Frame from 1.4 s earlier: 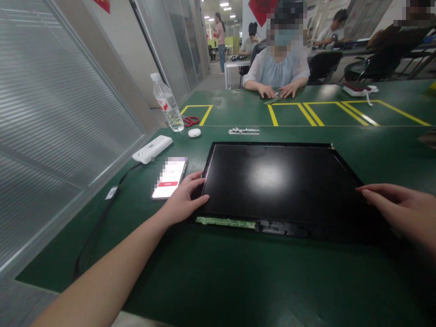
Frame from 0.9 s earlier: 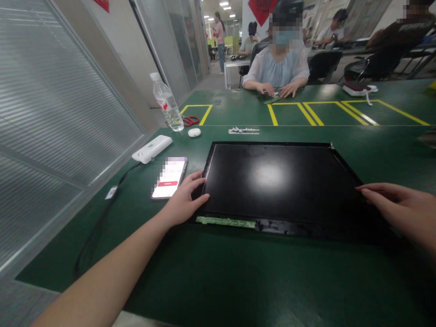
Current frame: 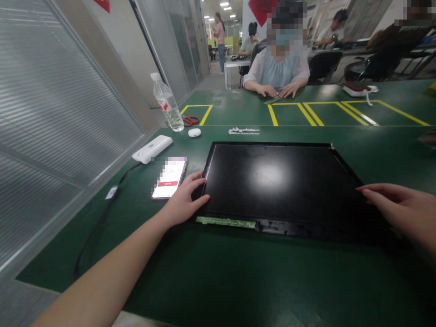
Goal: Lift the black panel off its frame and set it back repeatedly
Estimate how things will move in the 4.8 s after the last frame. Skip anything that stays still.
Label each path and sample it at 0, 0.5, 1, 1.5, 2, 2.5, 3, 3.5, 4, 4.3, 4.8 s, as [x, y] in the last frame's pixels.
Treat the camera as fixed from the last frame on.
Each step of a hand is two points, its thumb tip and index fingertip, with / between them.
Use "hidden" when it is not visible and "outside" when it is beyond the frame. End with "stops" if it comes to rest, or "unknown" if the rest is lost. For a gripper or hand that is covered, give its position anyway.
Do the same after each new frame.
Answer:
flat black display panel: [279, 180] [279, 180] [279, 180] [278, 181] [277, 179] [273, 176] [271, 176] [271, 174] [272, 174] stops
left hand: [209, 196]/[208, 181] [208, 196]/[210, 181] [208, 197]/[211, 182] [202, 192]/[206, 182] [200, 188]/[209, 178] [198, 184]/[201, 171] [207, 187]/[196, 169] [205, 187]/[206, 172] [205, 185]/[211, 173] [205, 187]/[206, 170] [205, 188]/[209, 169]
right hand: [364, 193]/[362, 196] [365, 193]/[363, 196] [374, 189]/[371, 192] [363, 193]/[362, 194] [365, 191]/[362, 193] [362, 191]/[359, 193] [362, 192]/[358, 194] [361, 192]/[358, 194] [360, 192]/[357, 194] [359, 192]/[356, 193] [363, 187]/[360, 182]

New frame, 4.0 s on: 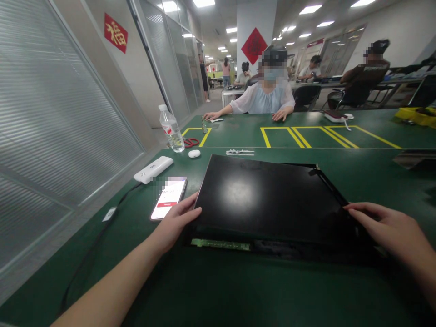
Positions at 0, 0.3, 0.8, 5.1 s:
left hand: [205, 206]/[210, 194] [204, 208]/[206, 191] [205, 209]/[209, 191] [216, 253]/[225, 231]
right hand: [349, 211]/[348, 213] [348, 211]/[347, 212] [351, 206]/[349, 201] unknown

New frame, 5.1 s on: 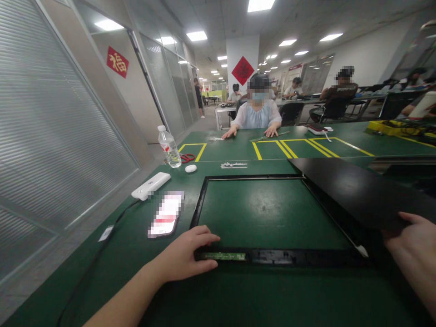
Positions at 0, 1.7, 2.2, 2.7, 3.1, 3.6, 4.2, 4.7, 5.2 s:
flat black display panel: hidden [298, 206] [264, 218] [248, 208] [251, 206] [248, 204] [259, 207] stops
left hand: [214, 265]/[222, 243] [186, 208]/[199, 202] [183, 213]/[193, 198] [183, 207]/[185, 196] [189, 208]/[191, 197] [183, 204]/[188, 195] [199, 214]/[198, 200] [201, 213]/[198, 200] [196, 226]/[200, 199]

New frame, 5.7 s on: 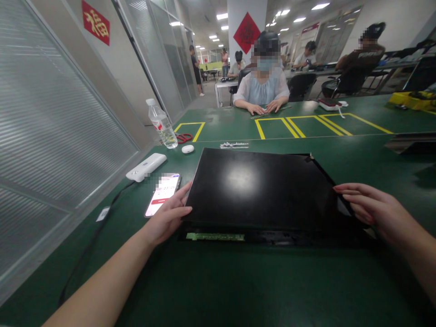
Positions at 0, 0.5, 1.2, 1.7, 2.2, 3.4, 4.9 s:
left hand: [193, 207]/[197, 180] [195, 207]/[198, 182] [196, 209]/[199, 183] [196, 211]/[198, 184] [195, 213]/[198, 187] [199, 206]/[196, 186] [200, 206]/[202, 194]
right hand: [338, 195]/[335, 190] [337, 196]/[334, 190] [345, 195]/[341, 187] [340, 198]/[337, 190] [342, 198]/[338, 193] [344, 196]/[340, 196] [339, 196]/[341, 198]

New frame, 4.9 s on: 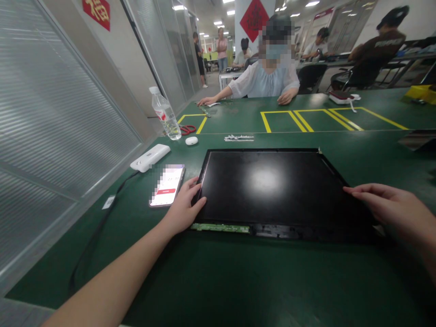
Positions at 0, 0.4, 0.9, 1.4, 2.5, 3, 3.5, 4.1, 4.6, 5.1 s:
left hand: [204, 197]/[206, 186] [205, 198]/[206, 187] [205, 199]/[206, 189] [209, 218]/[214, 204] [207, 216]/[214, 210] [204, 204]/[206, 194] [198, 199]/[199, 194] [199, 200]/[201, 195] [199, 199]/[201, 194] [197, 198]/[199, 192]
right hand: [348, 192]/[348, 194] [348, 193]/[348, 195] [350, 194]/[351, 197] [343, 196]/[337, 185] [336, 203]/[327, 192] [354, 197]/[347, 193] [356, 203]/[345, 193] [357, 201]/[358, 188] [353, 198]/[352, 191] [349, 199]/[356, 194]

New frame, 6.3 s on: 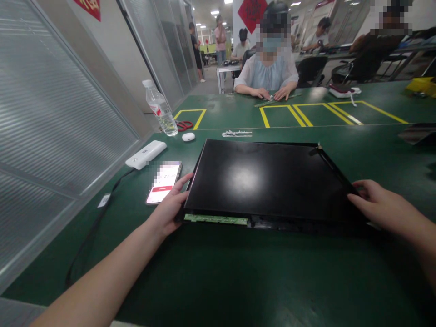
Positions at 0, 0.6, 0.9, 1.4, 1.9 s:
left hand: [199, 192]/[192, 175] [200, 194]/[202, 177] [198, 195]/[200, 175] [193, 194]/[202, 172] [194, 198]/[199, 171]

